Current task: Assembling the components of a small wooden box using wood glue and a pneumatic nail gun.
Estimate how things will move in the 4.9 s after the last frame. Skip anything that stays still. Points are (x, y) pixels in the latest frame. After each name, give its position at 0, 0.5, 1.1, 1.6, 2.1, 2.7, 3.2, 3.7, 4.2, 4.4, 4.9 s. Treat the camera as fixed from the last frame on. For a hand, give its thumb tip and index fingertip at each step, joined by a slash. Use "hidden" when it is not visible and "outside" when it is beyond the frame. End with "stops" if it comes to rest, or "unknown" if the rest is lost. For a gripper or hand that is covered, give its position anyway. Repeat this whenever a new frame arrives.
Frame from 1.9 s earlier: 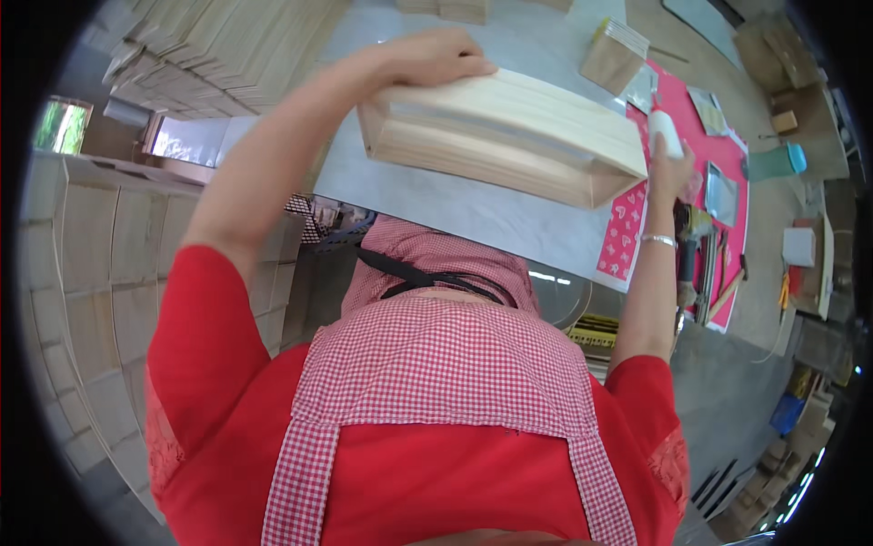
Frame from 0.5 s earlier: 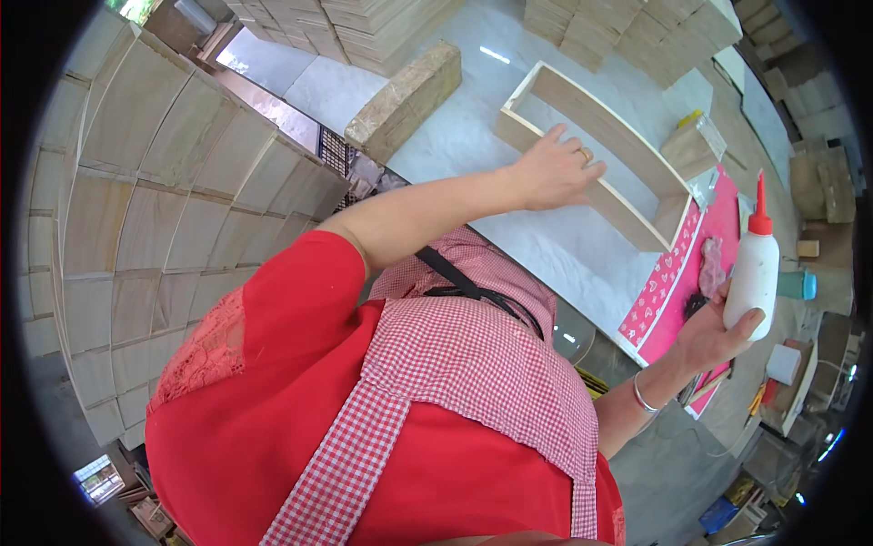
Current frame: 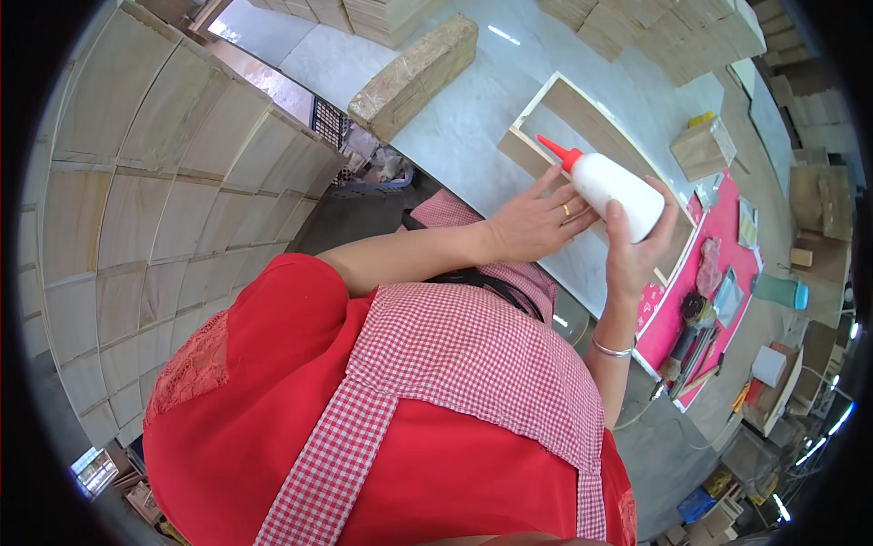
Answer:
white glue bottle with red nozzle: (612, 192) (589, 172) (611, 130) (633, 132) (669, 179) (701, 239) (717, 281) (703, 315) (687, 312) (632, 223) (600, 185)
right hand: (612, 201)/(649, 182) (580, 183)/(622, 157) (601, 134)/(642, 121) (624, 132)/(663, 125) (664, 179)/(697, 176) unknown

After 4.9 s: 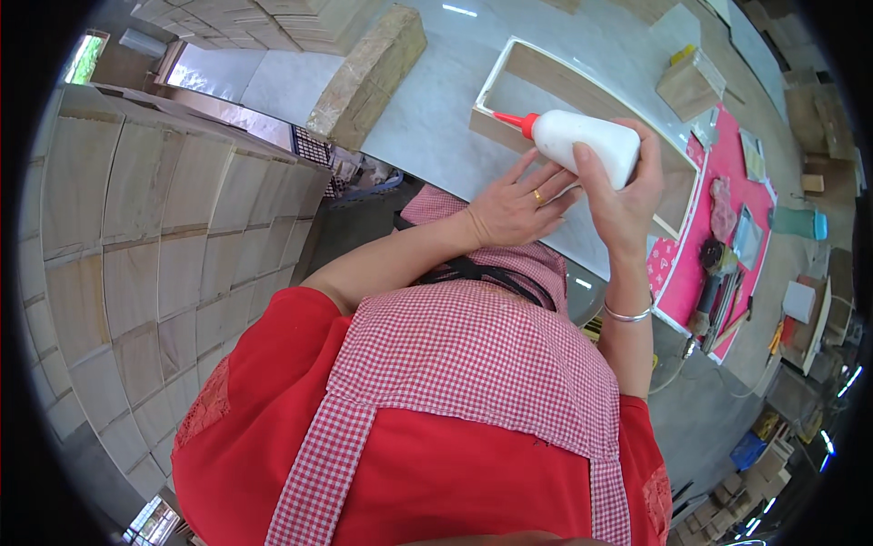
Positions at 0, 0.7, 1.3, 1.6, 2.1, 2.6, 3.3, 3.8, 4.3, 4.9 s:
white glue bottle with red nozzle: (582, 146) (688, 251) (714, 291) (723, 255) (703, 175) stops
thin plywood base panel: hidden hidden hidden hidden (630, 445) (572, 442) (770, 295) (576, 110) (586, 124) (600, 133)
left hand: (556, 221)/(571, 194) (547, 226)/(570, 208) (544, 224)/(564, 205) (541, 225)/(560, 204) (533, 217)/(554, 196) (537, 214)/(557, 193) (514, 195)/(522, 176) (468, 125)/(459, 97) (475, 118)/(467, 103) (467, 113)/(457, 101)
right hand: (579, 147)/(615, 124) (687, 252)/(716, 241) (716, 292)/(735, 289) (721, 254)/(739, 264) (716, 212)/(725, 224) (563, 427)/(550, 453) (700, 340)/(737, 341) (642, 190)/(656, 96) (632, 193)/(646, 110) (639, 179)/(660, 120)

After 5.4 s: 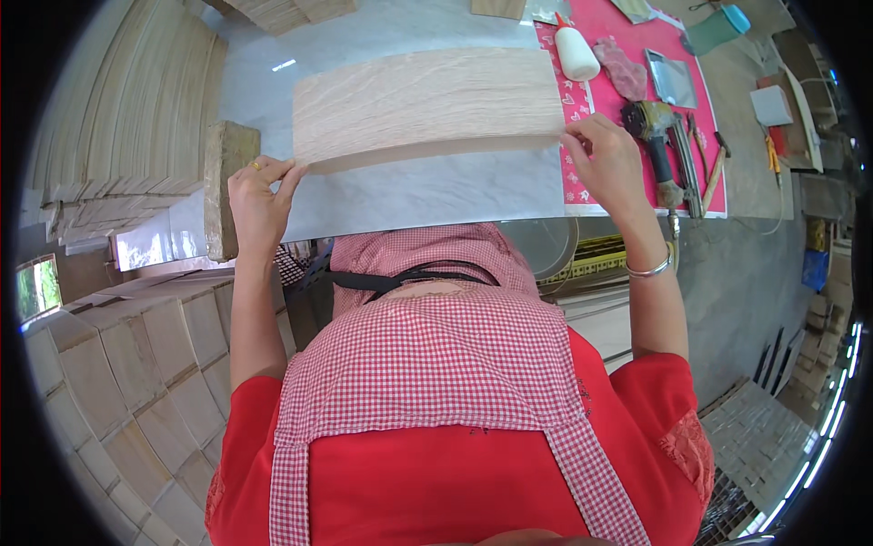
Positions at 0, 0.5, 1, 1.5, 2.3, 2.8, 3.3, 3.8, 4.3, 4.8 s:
rectangular wooden box frame: (430, 116) (430, 116) (430, 116) (430, 116) (425, 122) (434, 124) (419, 129) (413, 133) (409, 133) (381, 131)
thin plywood base panel: (428, 101) (432, 100) (442, 98) (420, 103) (419, 109) (435, 111) (414, 112) (409, 118) (405, 118) (374, 112)
pneumatic nail gun: (662, 147) (662, 147) (657, 134) (681, 134) (647, 151) (643, 140) (564, 143) (558, 138) (555, 142) (429, 145)
left hand: (301, 169)/(291, 164) (297, 171)/(289, 165) (392, 146)/(368, 100) (512, 136)/(505, 78) (512, 132)/(504, 76) (410, 151)/(402, 78) (369, 168)/(352, 107) (364, 167)/(353, 108) (358, 165)/(345, 107) (341, 174)/(332, 121)
right hand: (570, 138)/(575, 132) (567, 141)/(572, 138) (648, 155)/(676, 136) (664, 148)/(677, 141) (632, 174)/(643, 168) (626, 174)/(636, 158) (554, 176)/(572, 162) (549, 172)/(570, 168) (544, 181)/(565, 182) (435, 186)/(462, 182)

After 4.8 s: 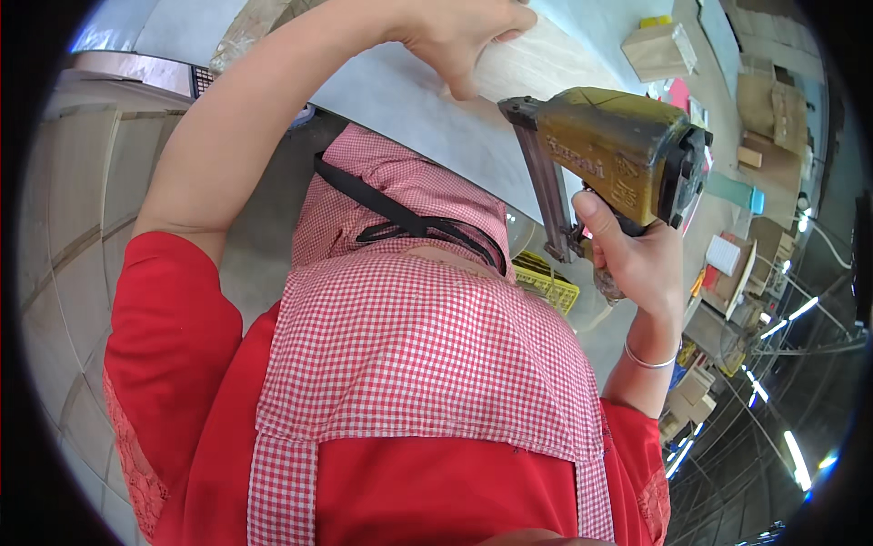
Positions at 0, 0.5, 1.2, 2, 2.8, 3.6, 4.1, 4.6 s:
rectangular wooden box frame: (546, 89) (543, 81) (514, 58) (549, 103) (551, 114) (585, 143) (545, 101) (546, 100)
thin plywood base panel: (557, 71) (552, 68) (521, 58) (571, 106) (568, 115) (593, 146) (551, 87) (552, 87)
pneumatic nail gun: (611, 161) (597, 160) (643, 209) (615, 274) (651, 255) (653, 268) (671, 271) (670, 259)
left hand: (466, 84)/(500, 31) (467, 94)/(501, 35) (449, 207)/(432, 114) outside outside (546, 129)/(635, 105) (605, 164)/(635, 105) (602, 163)/(633, 107)
right hand: (587, 193)/(593, 200) (563, 181)/(569, 194) (610, 231)/(624, 218) (586, 288)/(601, 270) (629, 272)/(640, 257) (634, 281)/(633, 279) (654, 276)/(650, 280) (655, 264)/(650, 272)

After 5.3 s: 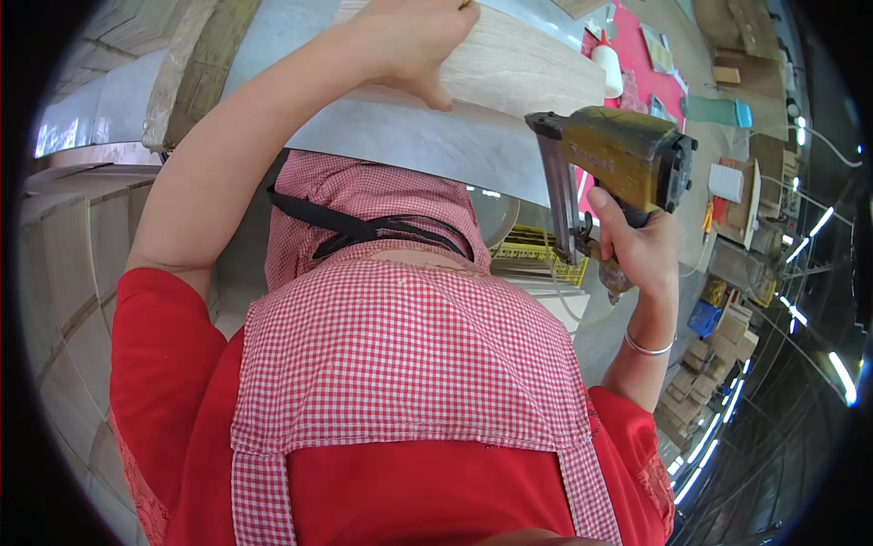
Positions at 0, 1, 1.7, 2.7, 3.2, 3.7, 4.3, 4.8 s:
rectangular wooden box frame: (475, 75) (461, 68) (457, 48) (459, 55) (450, 53) (440, 50) (443, 5) (439, 10)
thin plywood base panel: (484, 61) (448, 45) (437, 26) (446, 29) hidden hidden (443, 10) (433, 13)
pneumatic nail gun: (617, 168) (612, 135) (512, 76) outside outside (669, 156) (626, 172) hidden
left hand: (438, 97)/(459, 8) (347, 92)/outside (365, 97)/outside (374, 105)/outside unknown
right hand: (595, 187)/(599, 197) (566, 158)/(578, 163) (441, 115)/(469, 116) (426, 22)/(470, 34) (444, 21)/(488, 28) (649, 178)/(672, 161) (627, 154)/(644, 145) (538, 2)/(547, 5)

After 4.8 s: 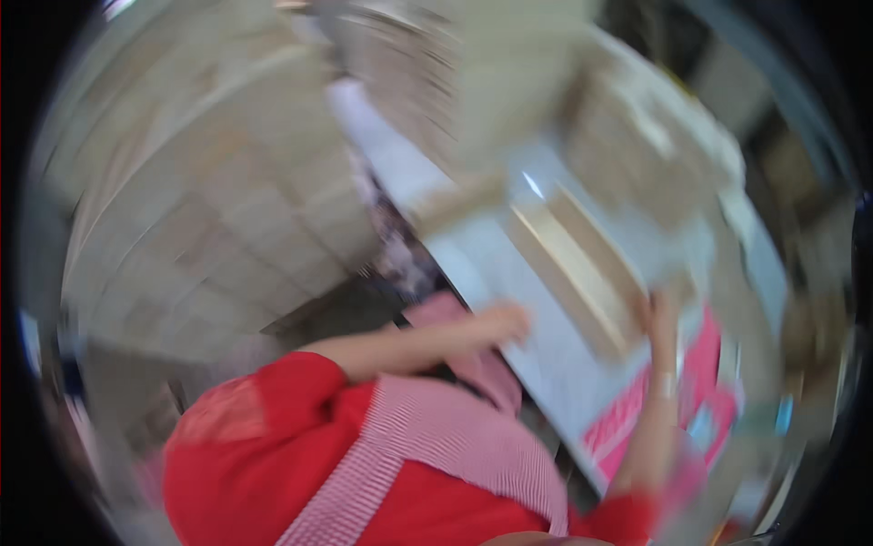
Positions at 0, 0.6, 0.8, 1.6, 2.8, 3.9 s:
rectangular wooden box frame: (580, 273) (431, 40) (147, 82) (85, 263) hidden hidden
thin plywood base panel: (576, 273) (422, 65) (133, 88) hidden hidden hidden
left hand: (531, 317)/(525, 325) (423, 247)/(327, 135) (81, 250)/(69, 199) (53, 300)/(62, 290) (170, 282)/(155, 273) outside
right hand: (642, 294)/(648, 299) (572, 251)/(571, 222) (475, 251)/(485, 204) (443, 258)/(446, 233) (577, 288)/(598, 280) (673, 314)/(707, 340)

